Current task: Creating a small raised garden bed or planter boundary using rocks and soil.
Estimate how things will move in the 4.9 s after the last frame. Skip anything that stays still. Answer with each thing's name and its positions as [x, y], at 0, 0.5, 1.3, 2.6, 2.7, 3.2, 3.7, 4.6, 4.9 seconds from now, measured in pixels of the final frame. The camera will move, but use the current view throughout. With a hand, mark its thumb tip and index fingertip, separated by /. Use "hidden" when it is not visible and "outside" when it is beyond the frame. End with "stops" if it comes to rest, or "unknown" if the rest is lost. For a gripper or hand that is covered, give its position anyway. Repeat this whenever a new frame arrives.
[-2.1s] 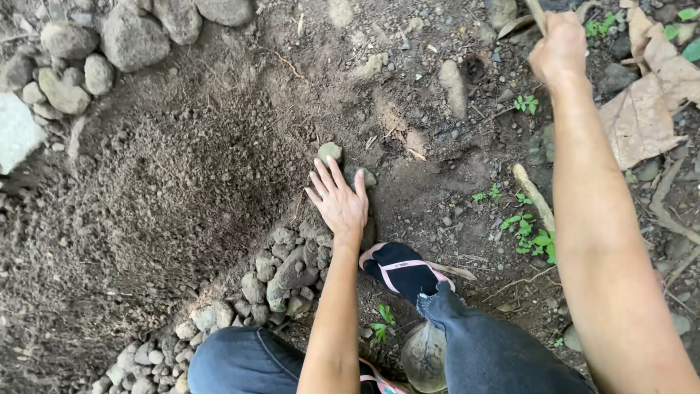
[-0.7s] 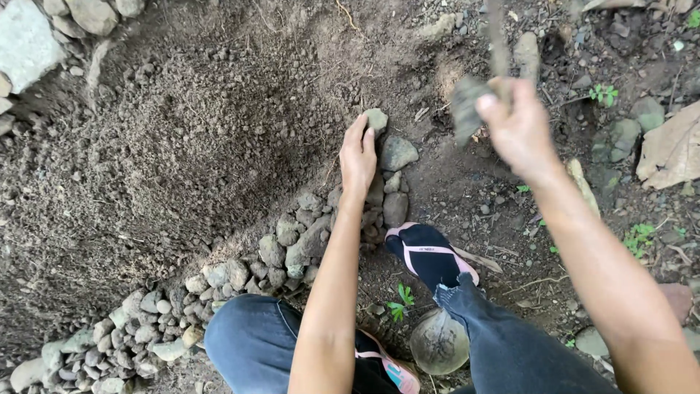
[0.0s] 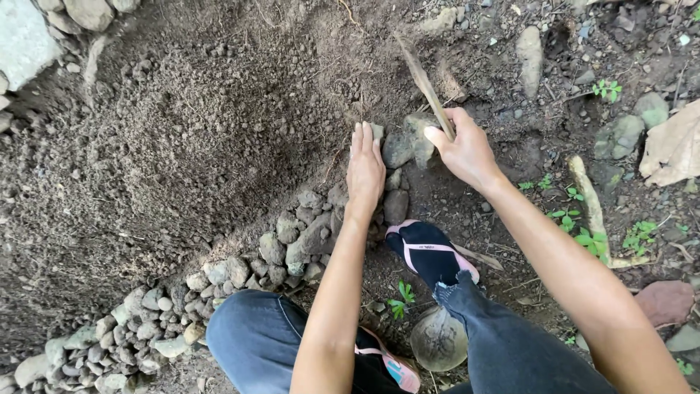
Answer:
machete: [427, 90] [409, 103] [636, 63] [594, 104] [586, 111] [621, 89] [525, 83] [438, 121] [417, 99]
angular gray stone: [420, 137] [404, 124] [411, 110] stops
rough greenish-gray stone: hidden hidden hidden hidden hidden hidden [491, 138] [387, 160] [382, 155]
left hand: [376, 140]/[364, 122] [402, 133]/[389, 108] [418, 141]/[390, 112] [357, 126]/[337, 107] [358, 125]/[339, 105] [357, 122]/[340, 106] [368, 128]/[368, 128] [402, 156]/[386, 141] [383, 154]/[369, 143]
right hand: [428, 130]/[439, 116] [421, 140]/[423, 122] [639, 99]/[675, 80] [635, 138]/[653, 103] [617, 158]/[639, 113] [605, 128]/[653, 102] [503, 134]/[535, 117] [418, 152]/[423, 158] [409, 134]/[425, 135]

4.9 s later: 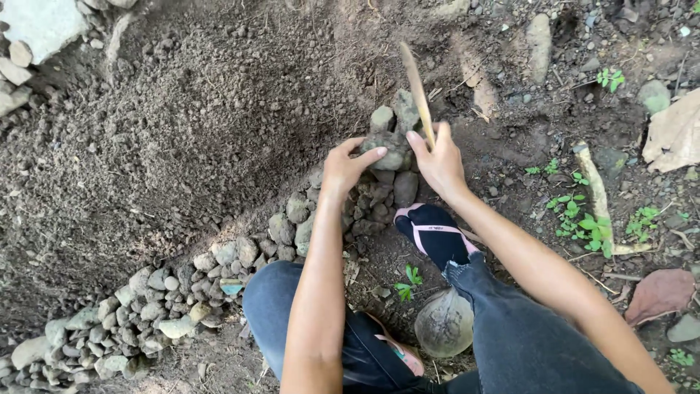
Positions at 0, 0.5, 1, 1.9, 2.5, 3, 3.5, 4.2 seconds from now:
machete: [419, 98] [416, 102] [454, 119] [397, 97] [491, 132] [482, 138] [497, 135] [518, 116]
angular gray stone: [405, 109] [405, 109] [405, 109] [398, 105] [456, 130] [475, 112] stops
rounded pale stone with a dirty side: [382, 118] [382, 118] [382, 118] [382, 118] [382, 118] [376, 116] [404, 120] [453, 162]
rough greenish-gray stone: [385, 150] [390, 140] [398, 139] [422, 164] stops
left hand: [383, 153]/[369, 141] [391, 146]/[371, 126] [388, 133]/[373, 121] [406, 168]/[371, 112] [436, 182]/[430, 136] [384, 123]/[367, 108] [403, 130]/[393, 112] [425, 168]/[436, 140]
right hand: [410, 133]/[426, 135] [417, 135]/[430, 120] [456, 156]/[461, 154] [397, 131]/[421, 134] [469, 167]/[475, 167] [466, 177]/[469, 177] [475, 172]/[476, 173] [492, 164]/[490, 166]

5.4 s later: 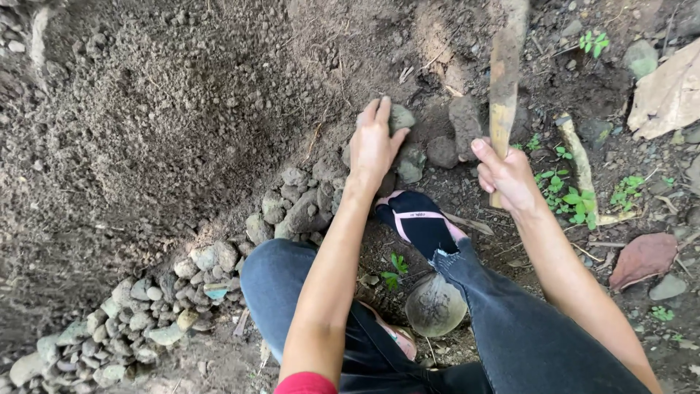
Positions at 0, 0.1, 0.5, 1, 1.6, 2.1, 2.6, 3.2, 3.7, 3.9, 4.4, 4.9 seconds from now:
machete: [503, 96] [503, 92] [432, 72] [436, 79] [435, 117] [450, 15] [359, 39] [364, 31] [432, 136] [455, 146] [492, 169] [625, 131]
angular gray stone: [466, 126] [466, 126] [402, 109] [388, 100] stops
rounded pale stone with a dirty side: [442, 151] [442, 151] [442, 151] [442, 151] [442, 151] [431, 72] hidden hidden [361, 69] stops
flat blue-gray stone: [399, 117] [407, 129] [392, 133] stops
left hand: [403, 131]/[383, 97] [416, 134]/[390, 111] [385, 120]/[371, 100] [377, 112]/[374, 93] [386, 114]/[377, 91] [348, 103]/[332, 87] [322, 101]/[313, 88] [320, 98]/[314, 87] [248, 115]/[248, 110] [243, 135]/[243, 131] [217, 176]/[221, 159] [174, 66]/[178, 57]
right hand: [475, 145]/[472, 149] [476, 141]/[472, 143] [426, 119]/[433, 114] [438, 125]/[452, 112] [431, 171]/[457, 136] [428, 95]/[456, 53] [390, 61]/[392, 32] [390, 55]/[385, 7] [438, 168]/[457, 157] [456, 184]/[476, 176] [495, 205]/[510, 202] [592, 162]/[609, 163]

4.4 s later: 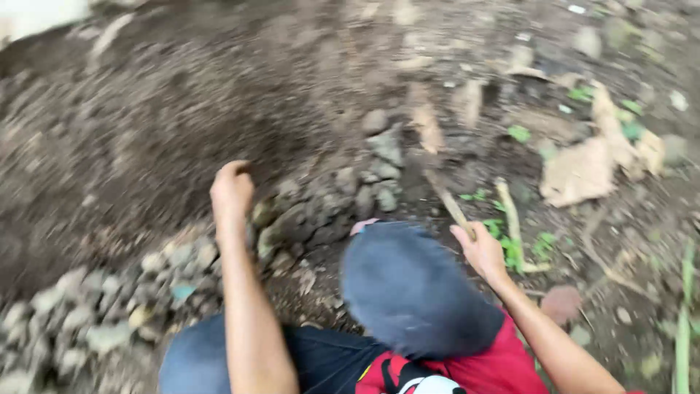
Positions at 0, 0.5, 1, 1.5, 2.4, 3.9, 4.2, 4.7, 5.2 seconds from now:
machete: [451, 204] [535, 183] [505, 156] [525, 141] [326, 40] [552, 127] [516, 98] [514, 104] [438, 71]
left hand: [240, 174]/[244, 163] [277, 69]/[274, 67] [432, 19]/[421, 16] [305, 13]/[295, 6] [274, 37]/[268, 23] [296, 54]/[278, 44] [289, 54]/[272, 44] [296, 53]/[279, 45] [277, 45]/[261, 37]
right hand: [454, 230]/[464, 231] [517, 202]/[528, 206] [498, 183]/[513, 173] [505, 169]/[521, 167] [341, 79]/[352, 73] [546, 158]/[548, 159] [527, 128]/[530, 109] [523, 140]/[534, 127] unknown

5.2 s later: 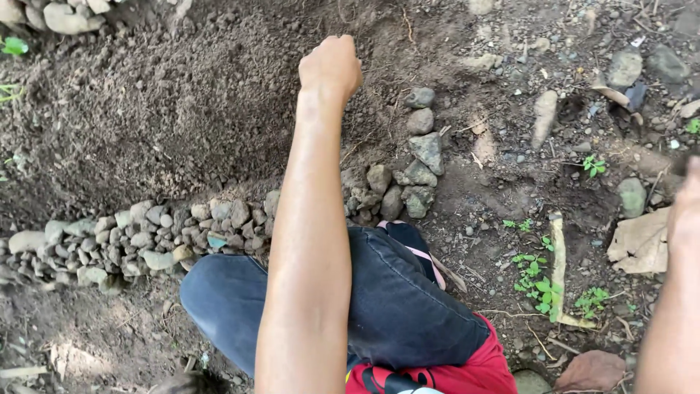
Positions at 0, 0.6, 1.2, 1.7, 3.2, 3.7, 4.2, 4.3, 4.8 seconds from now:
machete: [549, 106] [414, 35] [470, 76] [656, 164] [623, 173] [634, 137] [364, 39] [365, 51] [370, 61]
smooth pale green stone: [631, 197] [631, 197] [631, 197] [631, 197] [631, 197] [624, 162] [431, 76] [400, 62] [400, 64]
left hand: [356, 66]/[345, 56] [336, 75]/[338, 61] [342, 76]/[329, 64] [353, 76]/[340, 66] [349, 69]/[340, 59] [339, 76]/[342, 69] [322, 80]/[323, 66] [318, 86]/[317, 69] [313, 94]/[312, 76]

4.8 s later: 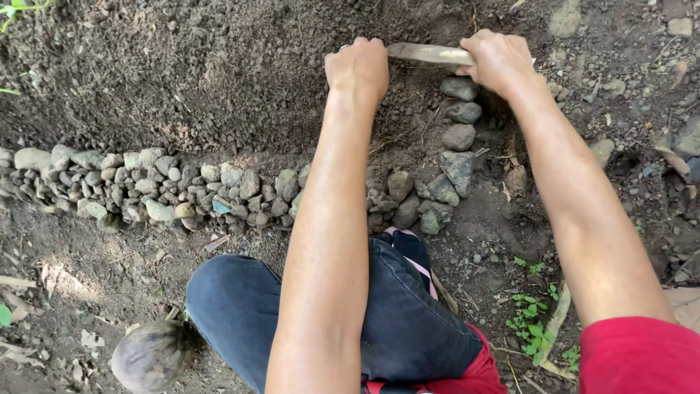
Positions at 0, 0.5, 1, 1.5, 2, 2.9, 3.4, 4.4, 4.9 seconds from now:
machete: [432, 54] [410, 92] [422, 101] [569, 132] outside outside outside outside outside
left hand: [370, 78]/[372, 59] [379, 75]/[377, 59] [378, 64]/[378, 52] [404, 72]/[390, 57] [458, 81]/[446, 58] [480, 87]/[469, 61] [461, 87]/[449, 62] [434, 71]/[421, 47] [436, 70]/[421, 49]
right hand: [463, 73]/[459, 50] [433, 90]/[429, 83] [447, 110]/[449, 100] [562, 169]/[570, 171] outside outside outside outside outside

